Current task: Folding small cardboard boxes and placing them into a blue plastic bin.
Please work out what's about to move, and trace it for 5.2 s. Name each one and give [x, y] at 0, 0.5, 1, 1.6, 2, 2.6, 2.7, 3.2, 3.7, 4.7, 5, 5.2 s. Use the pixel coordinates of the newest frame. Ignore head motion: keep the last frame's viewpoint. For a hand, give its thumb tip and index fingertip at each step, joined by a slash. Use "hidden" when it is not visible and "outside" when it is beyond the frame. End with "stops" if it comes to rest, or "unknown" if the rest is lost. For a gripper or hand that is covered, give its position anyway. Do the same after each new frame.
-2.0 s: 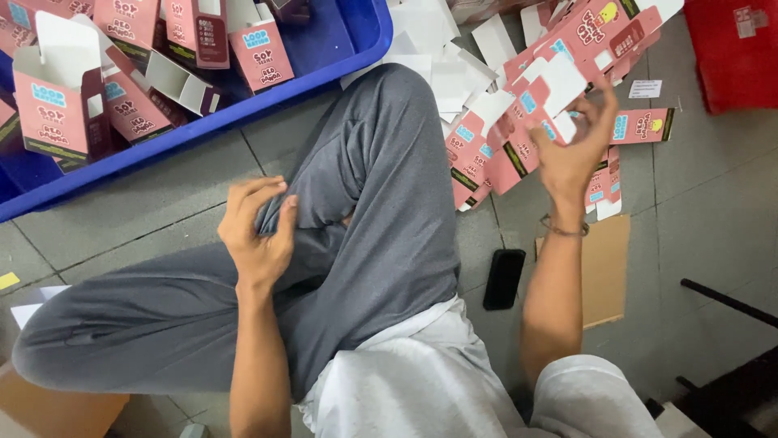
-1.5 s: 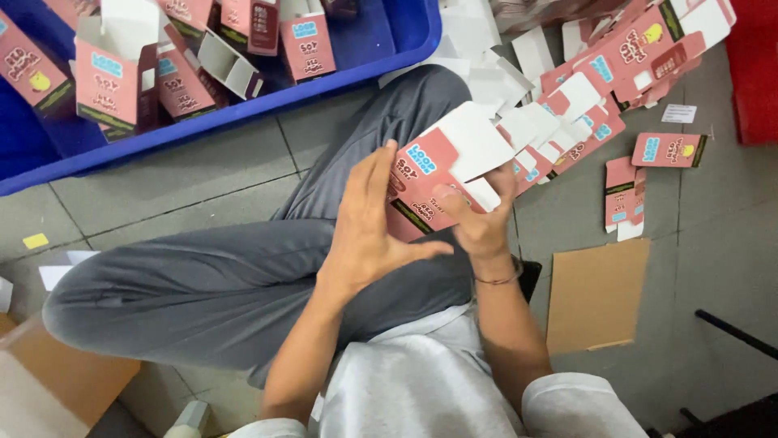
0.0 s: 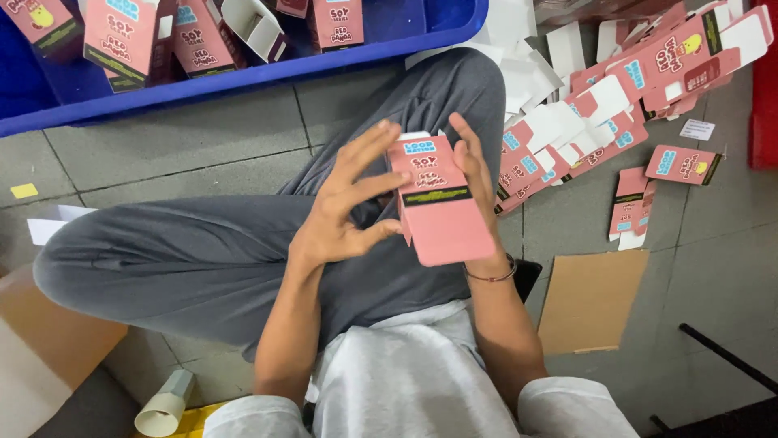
pink cardboard box: [435, 195] [399, 171] [393, 194] [393, 236] [389, 242] [370, 250] [365, 252] [361, 257] [362, 260] [370, 260] [367, 262] [401, 252]
left hand: [406, 232]/[411, 173] [382, 232]/[374, 164] [376, 219]/[360, 161] [377, 229]/[377, 192] [375, 232]/[377, 204] [370, 221]/[363, 205] [363, 218]/[366, 207] [349, 211]/[360, 202] [351, 216]/[364, 206] [371, 243]/[371, 219] [364, 247]/[364, 210] [355, 264]/[352, 194]
right hand: [440, 171]/[453, 133] [410, 225]/[465, 138] [394, 226]/[431, 167] [402, 249]/[440, 189] [399, 248]/[430, 200] [383, 253]/[409, 206] [381, 252]/[406, 202] [381, 256]/[400, 194] [382, 257]/[399, 197] [390, 250]/[417, 210] [389, 243]/[414, 201] [410, 218]/[419, 169]

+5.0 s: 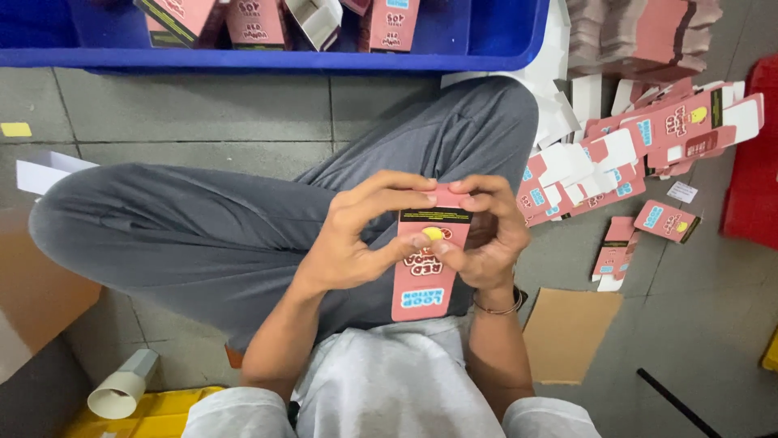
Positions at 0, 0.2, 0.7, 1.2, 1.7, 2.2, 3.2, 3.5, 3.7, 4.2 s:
pink cardboard box: [429, 249] [446, 250] [425, 220] outside hidden hidden hidden hidden outside outside
pink cardboard box: hidden hidden hidden [588, 196] [588, 196] [612, 219] [561, 195] [513, 199] [523, 195] [521, 187]
left hand: [428, 235]/[435, 200] [411, 250]/[425, 182] [416, 244]/[419, 182] outside [406, 89]/[437, 50] [470, 166]/[494, 144] [477, 279]/[516, 158] [441, 217]/[514, 188] [477, 221]/[514, 184] [495, 232]/[503, 157]
right hand: [431, 240]/[464, 205] [455, 221]/[469, 178] [477, 197]/[462, 169] [491, 183]/[493, 167] [546, 197]/[592, 209] [594, 216]/[639, 216] [602, 178]/[544, 142] [533, 151]/[485, 134] [563, 150]/[488, 128] [478, 210]/[564, 179]

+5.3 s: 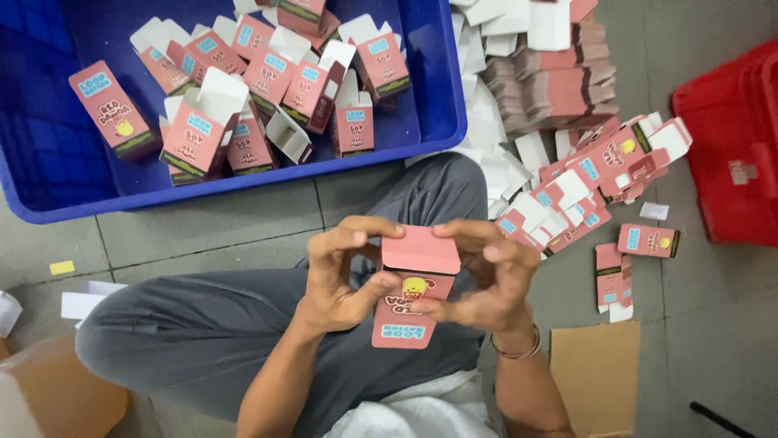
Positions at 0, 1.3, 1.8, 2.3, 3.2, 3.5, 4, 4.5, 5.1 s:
pink cardboard box: [415, 282] [396, 278] [411, 301] [354, 240] [484, 269] [565, 273] [584, 263] [588, 253] [530, 252]
white folded card insert: hidden hidden hidden hidden hidden hidden [480, 156] [526, 164] [476, 205]
left hand: [399, 276]/[378, 235] [394, 270]/[403, 253] [351, 281]/[368, 230] [366, 298]/[356, 239] [461, 241]/[460, 213] [488, 171]/[493, 157] [469, 174]/[480, 160] [504, 165]/[534, 142] [457, 216]/[462, 187]
right hand: [418, 306]/[469, 244] [396, 293]/[425, 253] [413, 278]/[424, 223] [455, 260]/[443, 222] [469, 288]/[485, 264] [542, 283]/[572, 268] [541, 270]/[591, 256] [553, 267]/[591, 252] [488, 277]/[536, 223]

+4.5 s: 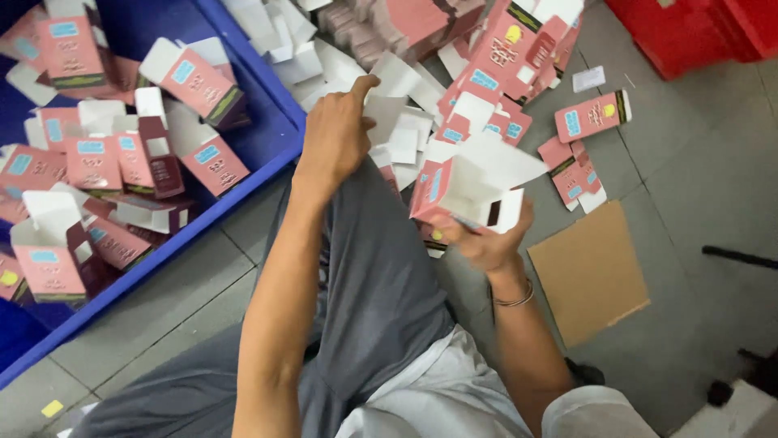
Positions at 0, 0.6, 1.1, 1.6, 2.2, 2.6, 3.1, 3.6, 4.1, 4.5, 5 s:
pink cardboard box: [472, 190] [392, 232] [387, 263] [354, 301] [333, 292] [327, 298] [334, 297] [340, 302] [341, 303] [343, 316] [108, 167]
white folded card insert: [379, 118] [304, 222] [281, 285] [241, 296] outside [236, 380] [282, 365] [316, 355] [303, 354] [299, 355] hidden
left hand: [357, 132]/[372, 90] [291, 243]/[278, 212] [262, 288]/[249, 260] [265, 347]/[240, 268] outside/[144, 412] [272, 403]/[223, 347] [311, 386]/[269, 341] [338, 360]/[296, 333] [330, 389]/[284, 361] [291, 365]/[233, 315] [123, 225]/[38, 213]
right hand: [443, 222]/[475, 187] [343, 294]/[359, 218] [368, 317]/[364, 269] [291, 364]/[291, 308] [286, 336]/[280, 295] [282, 330]/[274, 297] [278, 343]/[273, 304] [281, 333]/[279, 307] [280, 334]/[278, 309] [273, 378]/[271, 321] [315, 276]/[340, 201]

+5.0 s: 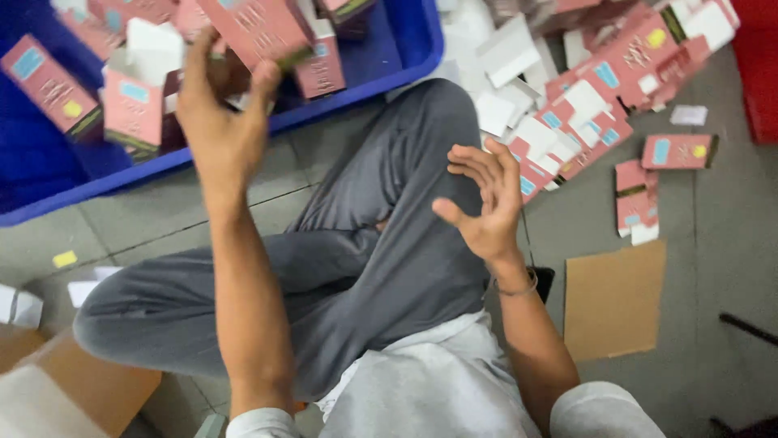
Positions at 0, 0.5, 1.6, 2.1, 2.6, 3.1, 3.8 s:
pink cardboard box: [528, 168] [532, 165] [554, 181] [462, 209] [415, 176] [418, 210] [365, 203]
left hand: [288, 80]/[227, 32] [339, 127]/[320, 99] [451, 275]/[440, 174] [433, 277]/[413, 183] [427, 231]/[375, 166] [389, 254]/[375, 180] [362, 241]/[334, 170]
right hand: [434, 202]/[488, 138] [491, 172]/[559, 173] [577, 193]/[698, 125] [471, 224]/[564, 111] [425, 209]/[484, 127] [453, 158]/[447, 127] [383, 226]/[420, 162]

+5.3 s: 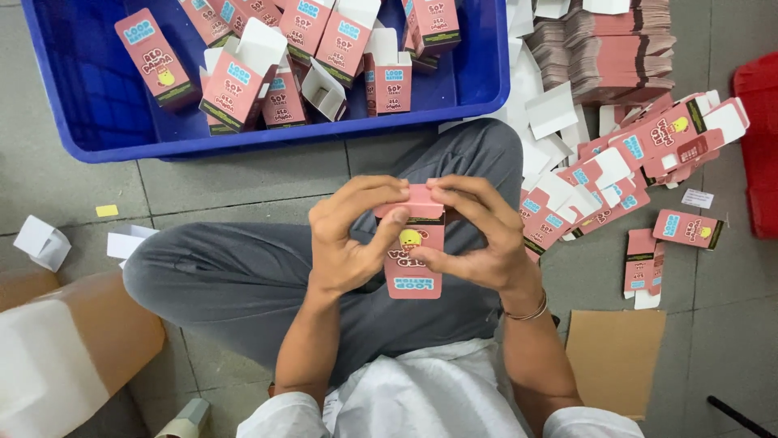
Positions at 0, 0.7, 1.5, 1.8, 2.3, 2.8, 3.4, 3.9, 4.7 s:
pink cardboard box: [412, 238] [419, 242] [429, 250] [430, 245] [460, 181] [493, 191] [504, 202] [504, 202] [483, 200]
white folded card insert: [551, 109] [551, 109] [551, 109] [551, 109] [551, 109] [551, 109] [580, 104] [483, 214] [413, 196]
left hand: [407, 207]/[407, 195] [418, 224]/[422, 198] [397, 221]/[406, 172] [402, 247]/[417, 213] [437, 214]/[437, 172] [474, 211]/[467, 186] [446, 198]/[447, 176] [484, 241]/[519, 154] [417, 215]/[419, 159]
right hand: [412, 245]/[432, 192] [419, 243]/[440, 200] [430, 220]/[445, 169] [429, 195]/[421, 174] [500, 186]/[505, 179] [527, 186]/[536, 175] [599, 119]/[609, 107] [501, 190]/[523, 165] [469, 223]/[514, 185]

